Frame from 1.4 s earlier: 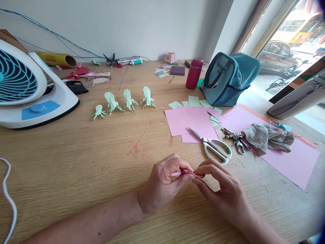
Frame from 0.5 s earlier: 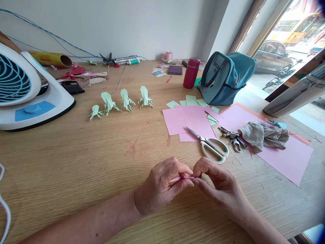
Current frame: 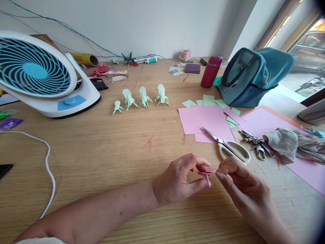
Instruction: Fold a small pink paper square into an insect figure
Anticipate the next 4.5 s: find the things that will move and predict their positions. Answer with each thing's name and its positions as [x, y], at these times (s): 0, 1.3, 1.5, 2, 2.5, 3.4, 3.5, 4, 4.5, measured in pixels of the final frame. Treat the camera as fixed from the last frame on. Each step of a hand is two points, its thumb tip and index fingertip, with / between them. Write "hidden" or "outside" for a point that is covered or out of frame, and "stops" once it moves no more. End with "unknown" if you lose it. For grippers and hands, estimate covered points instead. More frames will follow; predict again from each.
small folded pink paper figure: [208, 174] [210, 171] [209, 171] [206, 165] [206, 167] [207, 170] [207, 171] [205, 166] [206, 168]
left hand: [213, 185]/[210, 171] [205, 171]/[204, 172] [202, 173]/[202, 173] [200, 167]/[198, 167] [199, 169]/[201, 172] [199, 174]/[201, 177] [200, 175]/[202, 177] [200, 168]/[199, 171] [203, 171]/[207, 176]
right hand: [217, 175]/[220, 179] [207, 175]/[209, 176] [203, 177]/[208, 176] [209, 171]/[205, 167] [211, 169]/[212, 172] [208, 172]/[211, 177] [209, 172]/[213, 178] [215, 170]/[220, 168] [211, 175]/[208, 173]

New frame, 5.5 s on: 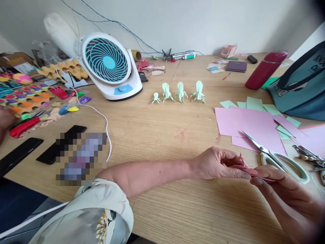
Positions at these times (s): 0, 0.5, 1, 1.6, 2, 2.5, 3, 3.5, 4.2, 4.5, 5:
small folded pink paper figure: [249, 171] [236, 151] [238, 157] [234, 155] [234, 158] [234, 158] [234, 158] [235, 159] [235, 164] [235, 164] [239, 163]
left hand: [262, 182]/[252, 177] [245, 159]/[236, 153] [245, 164]/[236, 158] [248, 157]/[236, 155] [249, 154]/[237, 155] [248, 153]/[238, 155] [248, 155]/[239, 157] [250, 156]/[239, 158] [246, 161]/[242, 159] [245, 164]/[242, 160] [253, 164]/[240, 161]
right hand: [249, 184]/[251, 175] [243, 157]/[244, 155] [242, 161]/[241, 159] [243, 160]/[241, 152] [243, 161]/[240, 156] [244, 160]/[240, 155] [243, 160]/[237, 155] [247, 160]/[243, 156] [243, 166]/[243, 161] [246, 169]/[246, 165] [244, 167]/[244, 165]

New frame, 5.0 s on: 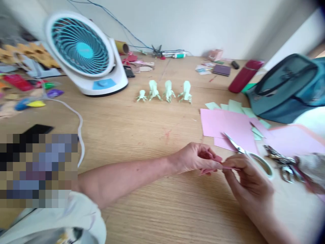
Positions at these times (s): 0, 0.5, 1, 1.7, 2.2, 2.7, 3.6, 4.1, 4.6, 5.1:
small folded pink paper figure: [219, 166] [221, 163] [219, 159] [218, 161] [215, 162] [215, 163] [214, 163] [214, 161] [216, 162] [216, 164]
left hand: [232, 169]/[220, 164] [232, 168]/[218, 164] [235, 166]/[220, 164] [228, 166]/[221, 165] [226, 171]/[222, 171] [228, 174]/[222, 172] [226, 173]/[225, 172] [227, 173]/[216, 169] [226, 170]/[220, 169] [227, 173]/[221, 172]
right hand: [224, 169]/[224, 168] [226, 166]/[227, 168] [228, 169]/[225, 167] [233, 163]/[222, 167] [222, 170]/[222, 174] [224, 171]/[223, 176] [224, 169]/[222, 173] [227, 167]/[223, 166] [225, 167]/[225, 163] [229, 168]/[225, 163]

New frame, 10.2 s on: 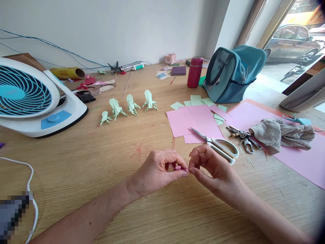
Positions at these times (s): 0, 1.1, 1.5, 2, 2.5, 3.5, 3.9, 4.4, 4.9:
left hand: [188, 172]/[188, 173] [189, 169]/[187, 172] [189, 168]/[188, 173] [187, 166]/[187, 172] [189, 168]/[185, 174] [187, 160]/[185, 164] [192, 165]/[187, 169] [190, 168]/[187, 171] [187, 165]/[185, 170]
right hand: [190, 168]/[192, 160] [190, 168]/[191, 157] [189, 167]/[191, 156] [188, 167]/[189, 156] [191, 168]/[191, 159] [192, 166]/[192, 162] [194, 166]/[191, 170] [195, 166]/[190, 170] [194, 164]/[189, 167]

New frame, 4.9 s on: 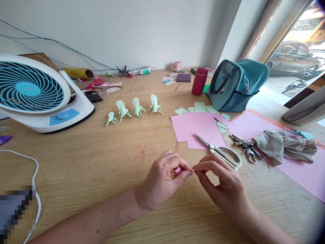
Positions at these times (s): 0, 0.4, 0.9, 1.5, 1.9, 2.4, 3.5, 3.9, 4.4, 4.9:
small folded pink paper figure: [181, 171] [182, 171] [189, 173] [186, 166] [185, 169] [188, 163] [187, 167] [188, 168] [187, 167] [186, 163]
left hand: [192, 170]/[189, 175] [187, 167]/[188, 176] [189, 171]/[188, 176] [187, 166]/[189, 171] [187, 167]/[188, 174] [190, 168]/[189, 154] [189, 160]/[184, 161] [190, 161]/[183, 166] [189, 160]/[186, 165] [190, 160]/[183, 158]
right hand: [199, 170]/[194, 172] [197, 172]/[194, 174] [196, 172]/[195, 178] [198, 166]/[199, 172] [192, 170]/[194, 174] [199, 165]/[203, 173] [196, 165]/[199, 169] [197, 167]/[200, 172] [197, 166]/[200, 171] [200, 160]/[195, 151]

